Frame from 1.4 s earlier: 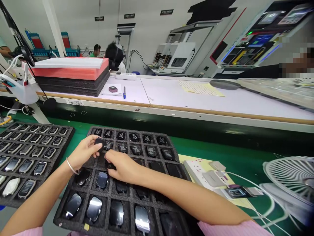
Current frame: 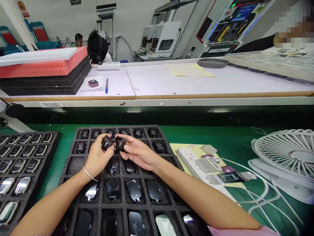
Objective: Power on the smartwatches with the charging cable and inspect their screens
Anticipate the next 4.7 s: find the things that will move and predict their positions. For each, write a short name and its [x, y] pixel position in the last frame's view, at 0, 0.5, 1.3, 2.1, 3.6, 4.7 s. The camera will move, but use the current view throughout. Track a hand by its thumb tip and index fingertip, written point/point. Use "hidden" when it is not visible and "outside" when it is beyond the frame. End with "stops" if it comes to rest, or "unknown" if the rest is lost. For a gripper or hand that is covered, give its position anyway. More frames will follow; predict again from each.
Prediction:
black smartwatch body: [107, 142] [108, 143] [108, 143] [109, 143] [112, 142] [114, 144]
black smartwatch body: [120, 144] [121, 144] [121, 145] [122, 145] [126, 140] [127, 142]
left hand: [113, 146]/[111, 136] [114, 147]/[112, 137] [116, 146]/[113, 137] [116, 145]/[113, 137] [113, 139]/[112, 133] [117, 147]/[114, 137]
right hand: [124, 147]/[116, 136] [125, 148]/[117, 137] [126, 149]/[117, 138] [126, 150]/[117, 138] [127, 140]/[122, 133] [125, 146]/[122, 135]

